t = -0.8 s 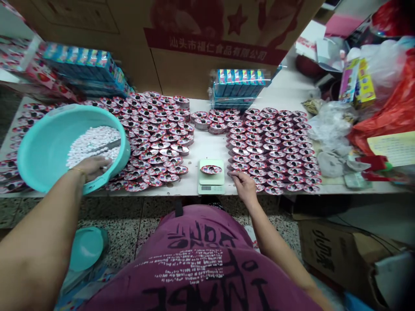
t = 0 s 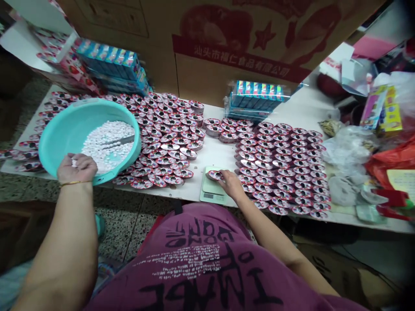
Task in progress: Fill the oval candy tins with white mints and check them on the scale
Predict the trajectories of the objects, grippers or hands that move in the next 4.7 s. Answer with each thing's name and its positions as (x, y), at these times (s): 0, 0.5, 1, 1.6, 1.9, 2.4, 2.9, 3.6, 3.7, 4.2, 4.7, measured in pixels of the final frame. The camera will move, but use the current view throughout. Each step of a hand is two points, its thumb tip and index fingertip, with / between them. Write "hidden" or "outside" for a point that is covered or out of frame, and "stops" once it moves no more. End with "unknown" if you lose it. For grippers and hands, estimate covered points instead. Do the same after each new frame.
oval pink candy tin: (215, 175) (205, 132) (199, 133) stops
oval pink candy tin: (215, 130) (214, 129) (213, 128) (213, 170) (215, 176) stops
handful of white mints: (75, 162) (90, 186) (122, 175) (157, 183) (173, 192) (169, 208) (177, 203) (177, 204) (177, 206) (185, 197) (175, 198)
left hand: (68, 155)/(72, 158) (93, 178)/(86, 181) (123, 169)/(121, 171) (159, 176)/(160, 176) (174, 184)/(179, 180) (174, 198)/(183, 193) (180, 195)/(186, 194) (183, 193)/(192, 190) (182, 195)/(191, 192) (188, 188)/(195, 187) (179, 192)/(183, 188)
right hand: (220, 181)/(219, 172) (209, 136)/(208, 129) (216, 135)/(216, 128) (221, 174)/(217, 172) (214, 189)/(211, 182) (176, 209)/(174, 208) (198, 191)/(195, 189) (182, 208)/(178, 204) (182, 208)/(179, 206) (211, 185)/(207, 183) (236, 177)/(233, 174)

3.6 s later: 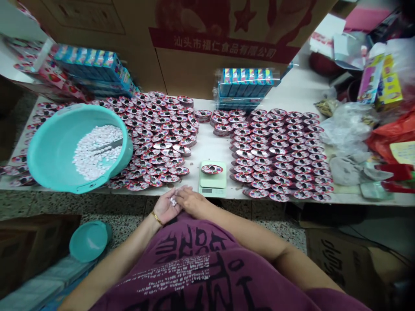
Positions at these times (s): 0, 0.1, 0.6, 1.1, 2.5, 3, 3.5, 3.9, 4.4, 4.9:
oval pink candy tin: (211, 169) (211, 169) (207, 170) (211, 170) (212, 170) (212, 169) (209, 164) (193, 136) stops
oval pink candy tin: (202, 115) (202, 115) (202, 115) (202, 115) (202, 115) (202, 115) (202, 115) (202, 115) (200, 112) (207, 174)
handful of white mints: (173, 201) (173, 203) (180, 193) (171, 195) hidden (146, 182) hidden hidden hidden hidden
left hand: (178, 189)/(188, 185) (177, 191)/(186, 188) (182, 183)/(190, 182) (174, 189)/(178, 184) (213, 172)/(213, 163) (147, 177)/(147, 171) (86, 158)/(88, 153) (97, 160)/(98, 156) (97, 159)/(99, 156) unknown
right hand: (179, 204)/(174, 201) (178, 205)/(175, 203) (206, 178)/(201, 176) (231, 167)/(228, 164) (219, 171)/(214, 168) (222, 175)/(225, 159) (214, 167)/(211, 160) (201, 136)/(196, 129) (204, 110)/(201, 106) (212, 178)/(207, 169)

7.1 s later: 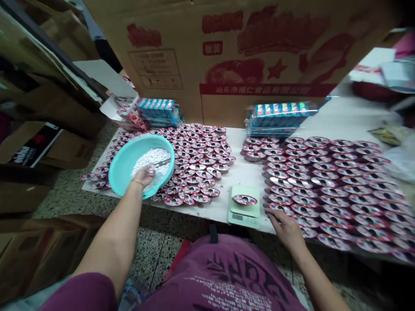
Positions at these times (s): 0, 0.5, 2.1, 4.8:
oval pink candy tin: (244, 200) (244, 200) (240, 202) (221, 181)
handful of white mints: (150, 170) hidden hidden (208, 229)
right hand: (269, 216)/(264, 211) (255, 218)/(250, 214) (250, 196)/(244, 191) (213, 223)/(212, 224)

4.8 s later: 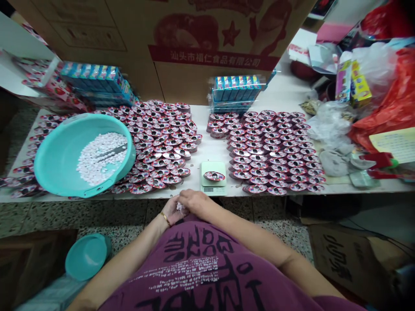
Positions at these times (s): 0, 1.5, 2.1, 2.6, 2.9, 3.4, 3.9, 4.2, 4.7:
oval pink candy tin: (219, 131) (216, 135) (211, 165) (212, 170) stops
handful of white mints: (180, 206) (177, 196) (181, 187) (184, 195) (176, 204) (186, 192) (186, 192) (181, 193) (173, 196)
left hand: (185, 195)/(185, 198) (179, 187)/(181, 189) (182, 180)/(186, 178) (186, 187)/(191, 186) (182, 194)/(188, 190) (188, 185)/(192, 184) (188, 184)/(192, 183) (183, 186)/(188, 184) (176, 190)/(179, 186)
right hand: (184, 200)/(182, 201) (211, 143)/(207, 139) (219, 168)/(215, 168) (196, 192)/(191, 191) (185, 202)/(181, 200) (200, 187)/(196, 184) (216, 171)/(212, 167) (228, 168)/(224, 165) (221, 172)/(219, 159)

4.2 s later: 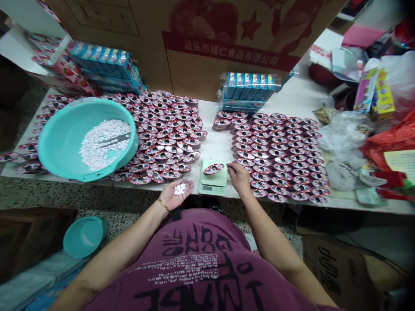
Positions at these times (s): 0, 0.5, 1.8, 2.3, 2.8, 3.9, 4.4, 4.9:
oval pink candy tin: (213, 168) (213, 168) (200, 169) (206, 99) hidden (203, 108) stops
oval pink candy tin: (222, 124) (222, 124) (222, 124) (222, 124) (222, 124) (222, 124) (219, 122) (213, 169)
handful of white mints: (180, 188) (171, 191) hidden (177, 172) (173, 172) (169, 179) (174, 173) (179, 183)
left hand: (182, 182)/(187, 180) (175, 185)/(178, 181) (196, 168)/(195, 174) (178, 162)/(183, 163) (174, 162)/(179, 163) (170, 169)/(173, 169) (175, 164)/(179, 164) (181, 175)/(186, 174)
right hand: (230, 168)/(226, 166) (222, 172)/(221, 158) (206, 164)/(207, 168) (208, 98)/(210, 102) unknown

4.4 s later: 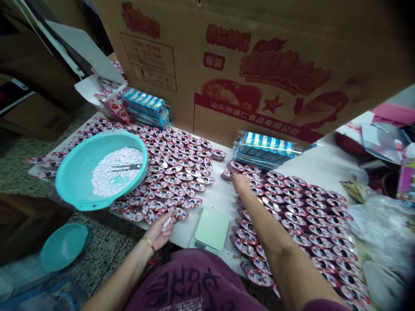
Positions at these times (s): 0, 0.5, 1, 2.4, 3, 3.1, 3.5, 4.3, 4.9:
oval pink candy tin: (229, 175) (211, 232) (212, 234) (207, 237) (189, 254) (191, 250) (206, 236) (214, 237) (214, 237)
handful of white mints: (167, 224) (168, 242) (153, 264) hidden hidden hidden hidden (155, 253) hidden
left hand: (171, 214)/(176, 213) (173, 231)/(179, 232) (160, 253)/(169, 251) (141, 201)/(138, 185) (183, 263)/(190, 240) (183, 260)/(188, 236) (198, 249)/(200, 225) (162, 244)/(164, 245) (171, 246)/(173, 241)
right hand: (234, 180)/(232, 179) (210, 242)/(208, 237) (165, 265)/(165, 256) (211, 231)/(213, 219) (207, 232)/(201, 236) (211, 231)/(205, 236) (206, 244)/(211, 244) (190, 280)/(189, 278) (225, 249)/(225, 235)

